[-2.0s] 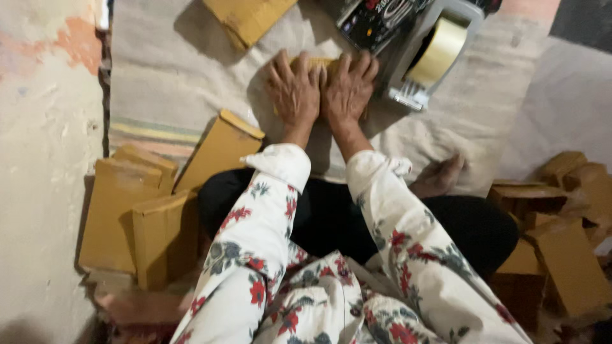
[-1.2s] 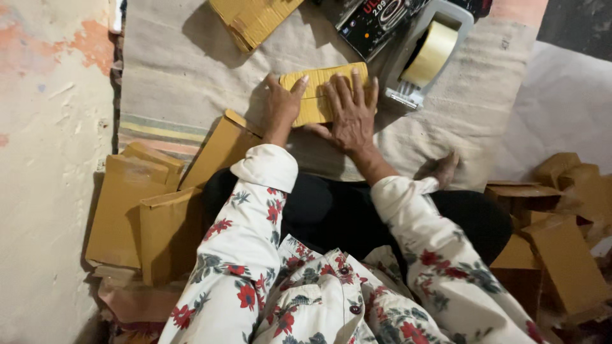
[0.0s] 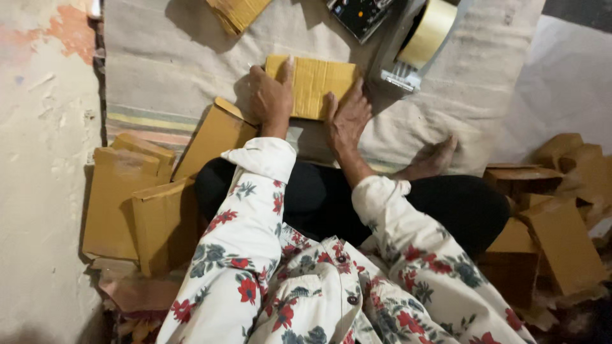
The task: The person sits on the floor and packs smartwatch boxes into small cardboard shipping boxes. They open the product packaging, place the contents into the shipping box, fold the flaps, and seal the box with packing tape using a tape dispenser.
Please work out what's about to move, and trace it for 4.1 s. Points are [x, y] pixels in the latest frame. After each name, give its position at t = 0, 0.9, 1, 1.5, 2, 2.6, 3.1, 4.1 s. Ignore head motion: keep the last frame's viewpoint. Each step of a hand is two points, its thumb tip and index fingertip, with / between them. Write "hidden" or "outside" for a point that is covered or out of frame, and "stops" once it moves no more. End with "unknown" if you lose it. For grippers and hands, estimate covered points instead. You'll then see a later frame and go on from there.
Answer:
taped brown cardboard parcel: [312, 88] outside outside outside stops
white tray with smartwatch, strap and cable: hidden outside outside outside outside outside [330, 60] [329, 64]
black ULTRA smartwatch box: hidden hidden hidden hidden hidden hidden outside [289, 51]
left hand: [290, 65]/[259, 74] [300, 165]/[292, 158] [299, 162]/[290, 155] [297, 101]/[291, 100] outside outside [337, 75]/[334, 103] [282, 91]/[263, 78]
right hand: [329, 98]/[360, 81] outside/[610, 147] outside/[600, 160] [413, 106]/[401, 101] [373, 116]/[381, 103] [373, 118]/[383, 108] [373, 123]/[385, 110] [376, 124]/[383, 114]

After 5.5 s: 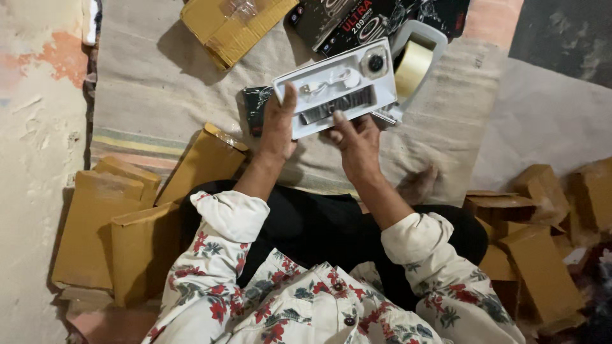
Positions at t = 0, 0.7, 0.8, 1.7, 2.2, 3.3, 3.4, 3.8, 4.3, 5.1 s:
white tray with smartwatch, strap and cable: [335, 88] [365, 123] [360, 117] [332, 93] [338, 95] [353, 95] [353, 81] [404, 63] [440, 64] hidden
black ULTRA smartwatch box: [273, 109] [273, 109] [273, 109] [273, 109] [273, 109] [273, 109] [273, 109] [273, 109] [276, 61] [352, 89]
left hand: [287, 88]/[302, 78] [312, 94]/[329, 107] [304, 90]/[321, 102] [275, 76]/[299, 84] [282, 78]/[278, 62] [323, 138]/[306, 62] [326, 133]/[304, 59] [295, 124]/[274, 66] [290, 101]/[250, 56] [326, 137]/[317, 61]
right hand: [343, 114]/[345, 106] [293, 154]/[321, 94] [300, 146]/[333, 87] [286, 180]/[292, 131] [393, 114]/[417, 97] [408, 103]/[405, 86] [388, 107]/[393, 92] [426, 95]/[430, 86] [458, 94]/[456, 90] [364, 117]/[369, 104]

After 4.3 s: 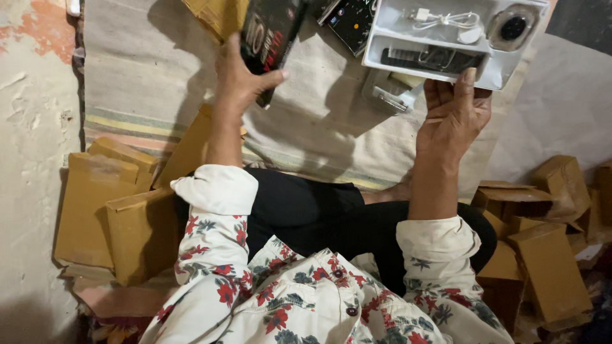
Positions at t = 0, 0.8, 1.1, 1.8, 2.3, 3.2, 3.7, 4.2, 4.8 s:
black ULTRA smartwatch box: [270, 36] [355, 66] [347, 63] [331, 85] [321, 82] [315, 87] [327, 72] stops
brown cardboard shipping box with end flap: [194, 145] [194, 145] [194, 145] [194, 145] [194, 145] [194, 145] [194, 145] [215, 144] [278, 115]
left hand: [288, 81]/[245, 30] [326, 119]/[315, 35] [317, 102]/[307, 27] [317, 70]/[302, 81] [296, 71]/[289, 78] [280, 57]/[260, 40] [188, 33]/[186, 23] [242, 122]/[225, 80] [271, 67]/[253, 44]
right hand: [472, 72]/[469, 67] [366, 98]/[372, 84] [348, 105]/[360, 80] [349, 102]/[364, 80] [330, 110]/[327, 109] [344, 106]/[345, 103] [335, 103]/[329, 118] [334, 147]/[340, 152] [330, 131]/[334, 109]

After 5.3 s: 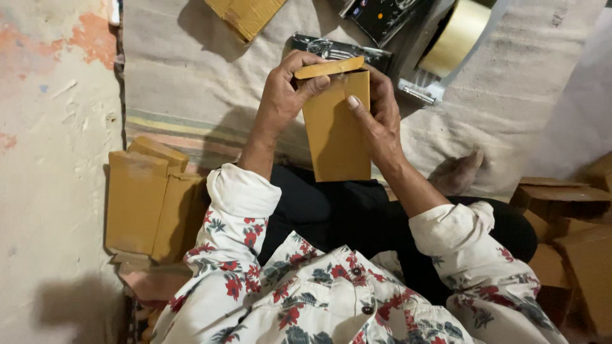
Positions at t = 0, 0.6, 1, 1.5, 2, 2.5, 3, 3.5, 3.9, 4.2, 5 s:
black ULTRA smartwatch box: [341, 54] [341, 54] [341, 54] [341, 54] [341, 54] [341, 54] [341, 54] [338, 57] [352, 52] [378, 0] [363, 19]
brown cardboard shipping box with end flap: [338, 122] [345, 140] [347, 139] [364, 137] [354, 134] [340, 137] [285, 114] [239, 100] [211, 106] [250, 124] [261, 137]
left hand: [329, 81]/[326, 65] [355, 122]/[349, 50] [373, 121]/[338, 44] [343, 108]/[346, 103] [352, 98]/[363, 79] [323, 79]/[342, 78] [262, 53]/[281, 48] [232, 44]/[243, 35] [211, 32]/[225, 25] [262, 46]/[277, 47] [274, 44]/[287, 65]
right hand: [350, 98]/[362, 68] [366, 87]/[378, 84] [377, 73]/[386, 80] [388, 68]/[385, 88] [406, 62]/[389, 75] [367, 107]/[371, 82] [371, 77]/[369, 65] [360, 81]/[348, 89] [374, 72]/[375, 79] [432, 6]/outside [407, 8]/outside

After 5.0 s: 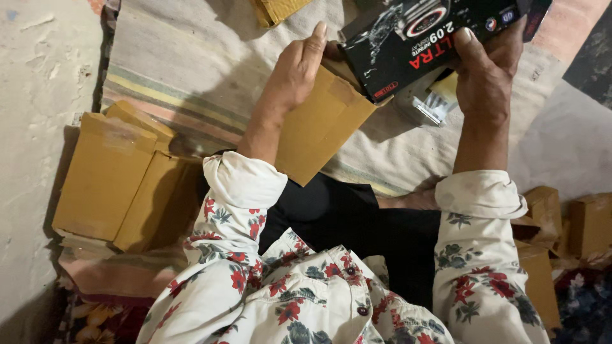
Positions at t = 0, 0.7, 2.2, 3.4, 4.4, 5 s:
black ULTRA smartwatch box: [430, 33] [414, 45] [359, 75] [358, 79] [395, 63] [360, 77]
brown cardboard shipping box with end flap: [318, 122] [320, 131] [328, 123] [344, 125] [367, 115] [351, 122]
left hand: [322, 33]/[322, 58] [329, 48]/[324, 67] [349, 46]/[337, 62] [377, 125]/[339, 53] [361, 145]/[357, 64] [373, 159]/[349, 75]
right hand: [460, 35]/outside [449, 33]/outside [376, 74]/[368, 64] [372, 80]/[368, 70] [408, 51]/[403, 47] [372, 87]/[371, 80]

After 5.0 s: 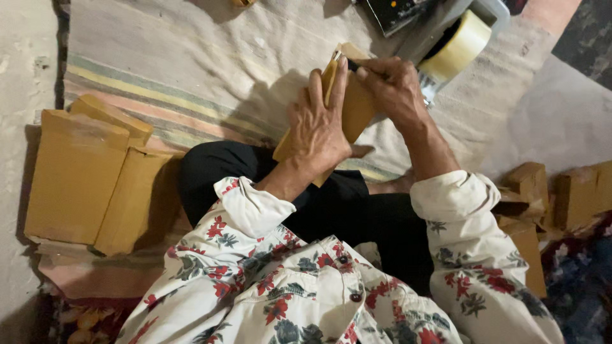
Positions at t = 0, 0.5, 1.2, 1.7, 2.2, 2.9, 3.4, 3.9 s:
black ULTRA smartwatch box: [352, 65] [421, 45] [404, 30] [460, 50] [384, 75] [478, 53] [458, 64] [420, 61]
brown cardboard shipping box with end flap: [339, 113] [373, 81] [368, 76] [383, 75] [333, 96] [317, 97] [307, 101] [285, 108]
left hand: [362, 151]/[337, 62] [344, 136]/[319, 52] [346, 121]/[317, 55] [348, 119]/[332, 51] [352, 127]/[325, 39] [355, 120]/[344, 63] [357, 119]/[332, 69] [355, 125]/[324, 68]
right hand: [361, 75]/[359, 67] [440, 29]/[436, 14] [422, 53]/[416, 27] [485, 39]/[497, 13] [391, 69]/[402, 51] [544, 53]/[554, 24] [533, 73]/[547, 48] [492, 44]/[499, 12]

